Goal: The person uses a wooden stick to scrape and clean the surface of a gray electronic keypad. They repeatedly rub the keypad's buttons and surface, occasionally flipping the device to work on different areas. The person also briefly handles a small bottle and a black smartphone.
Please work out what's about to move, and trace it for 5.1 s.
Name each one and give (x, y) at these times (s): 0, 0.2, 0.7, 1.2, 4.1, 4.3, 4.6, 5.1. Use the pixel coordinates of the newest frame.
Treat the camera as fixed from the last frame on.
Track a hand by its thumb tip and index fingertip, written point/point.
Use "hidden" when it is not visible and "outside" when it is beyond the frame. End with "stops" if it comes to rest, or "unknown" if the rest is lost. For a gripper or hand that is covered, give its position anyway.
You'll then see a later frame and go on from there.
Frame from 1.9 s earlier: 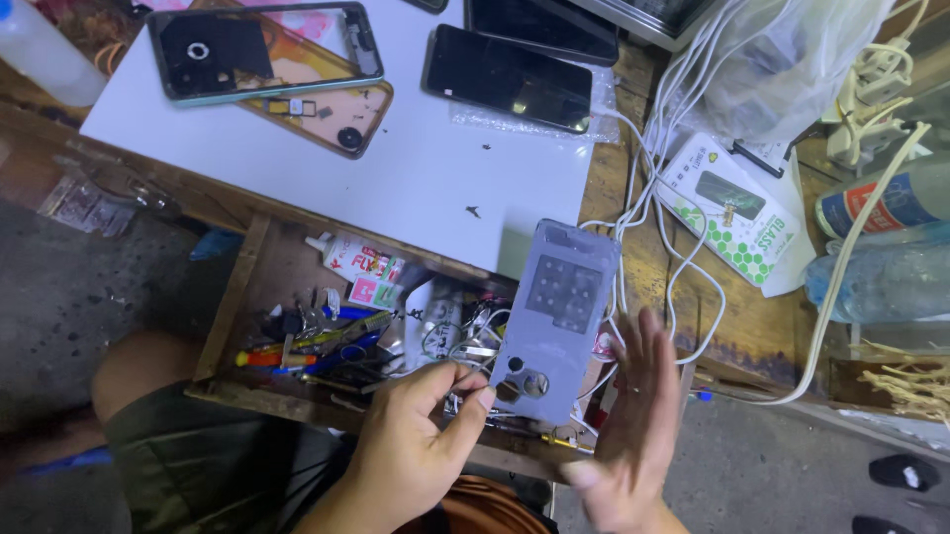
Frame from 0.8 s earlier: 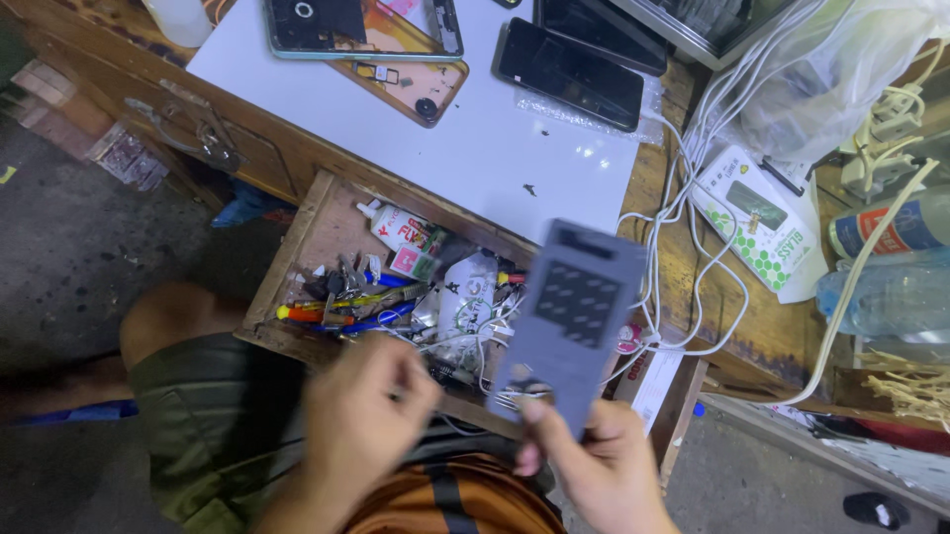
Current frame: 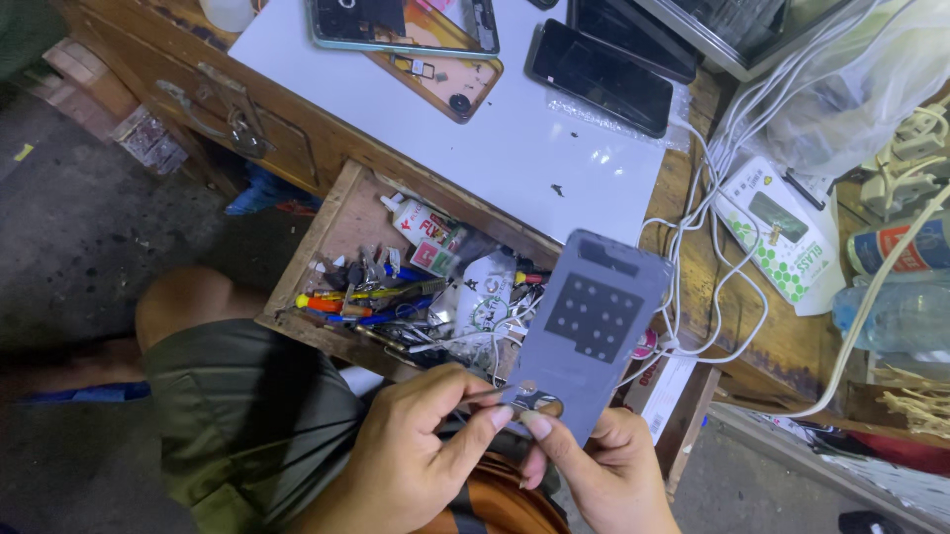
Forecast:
gray phone back cover with dotted black patch: (585, 335) (564, 351) (570, 350) (528, 354) hidden (487, 305) (477, 349) (469, 360)
thin wooden stick: (481, 395) hidden hidden hidden hidden hidden hidden (380, 347)
left hand: (504, 414)/(486, 401) (485, 439)/(471, 430) (391, 382)/(387, 401) (473, 408)/(454, 427) (214, 310)/(192, 278) (393, 360)/(379, 326) (448, 402)/(431, 355) (392, 367)/(395, 390)
right hand: (545, 426)/(527, 430) (534, 431)/(517, 437) (562, 441)/(554, 456) (504, 450)/(496, 461) unknown

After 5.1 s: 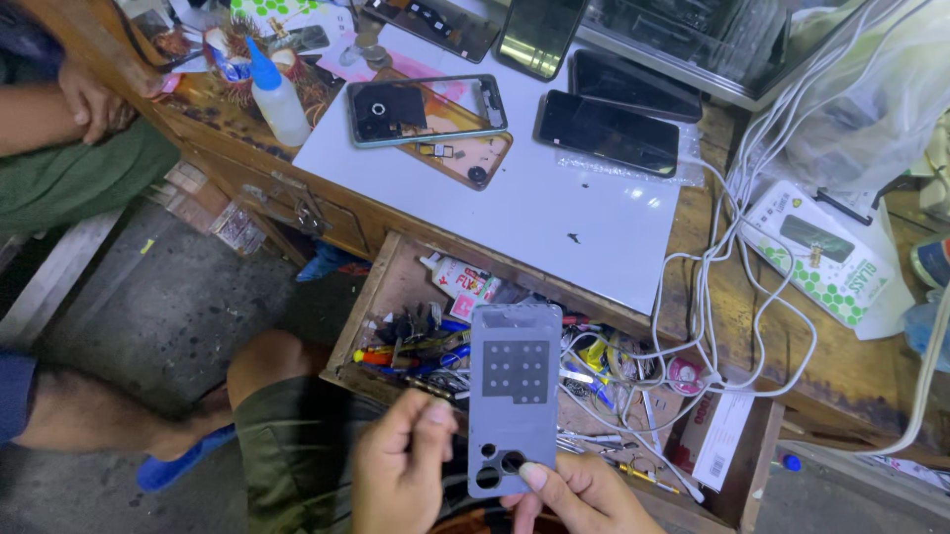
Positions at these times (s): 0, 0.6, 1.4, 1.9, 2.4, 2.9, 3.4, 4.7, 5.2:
gray phone back cover with dotted black patch: (514, 400) (501, 425) (518, 437) (521, 455) (530, 437) (515, 472) (513, 482) (484, 497) (483, 490)
thin wooden stick: (427, 389) (435, 398) (447, 412) (483, 433) (476, 449) (471, 464) (466, 477) (442, 486) hidden
left hand: (438, 406)/(443, 428) (477, 410)/(461, 408) (458, 414)/(459, 414) (459, 433)/(452, 422) (455, 459)/(450, 453) (473, 489)/(468, 486) (492, 485)/(493, 455) (469, 494)/(484, 462) (470, 480)/(482, 446)
right hand: (533, 473)/(514, 499) (518, 491)/(508, 510) (532, 453)/(514, 472) (530, 471)/(518, 482) (544, 457)/(519, 468) (576, 410)/(578, 388) (560, 395)/(555, 398) (546, 403)/(550, 388) (538, 409)/(534, 394)

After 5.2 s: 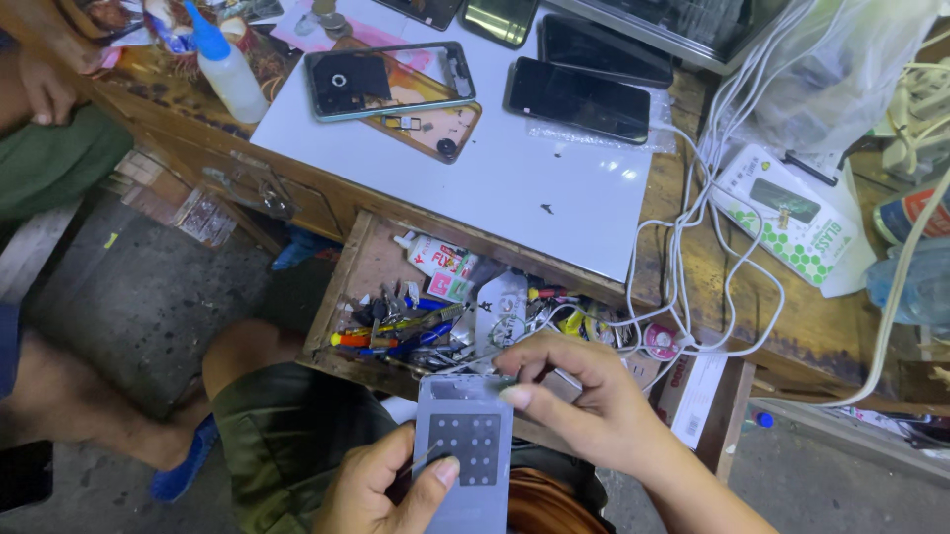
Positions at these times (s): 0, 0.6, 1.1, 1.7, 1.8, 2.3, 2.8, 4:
gray phone back cover with dotted black patch: (462, 473) (479, 473) (442, 419) (409, 388) (414, 384) (465, 335) (446, 360) (495, 467)
left hand: (449, 464)/(460, 428) (466, 488)/(475, 437) (421, 402)/(431, 383) (385, 377)/(397, 367) (384, 381)/(399, 365) (436, 412)/(430, 407) (401, 387)/(397, 398) (438, 394)/(431, 368)
right hand: (515, 389)/(510, 373) (621, 282)/(606, 301) (494, 432)/(487, 434) (500, 462)/(489, 457) (493, 461)/(485, 457) (510, 423)/(501, 426) (484, 455)/(482, 456) (504, 460)/(491, 463)

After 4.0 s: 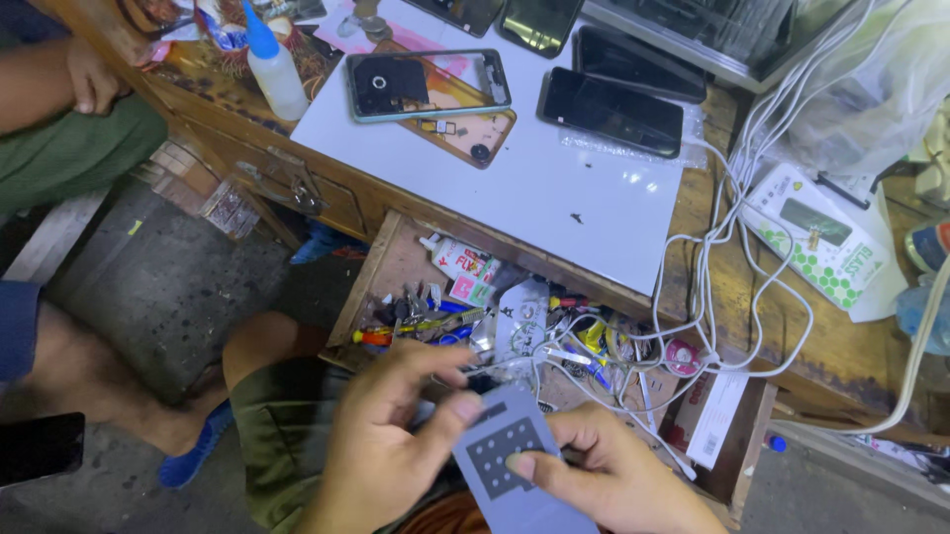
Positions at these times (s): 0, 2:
gray phone back cover with dotted black patch: (517, 475) (425, 82)
thin wooden stick: (487, 369) (340, 171)
left hand: (463, 399)/(457, 373) (372, 180)/(346, 185)
right hand: (523, 469)/(510, 472) (608, 387)/(593, 370)

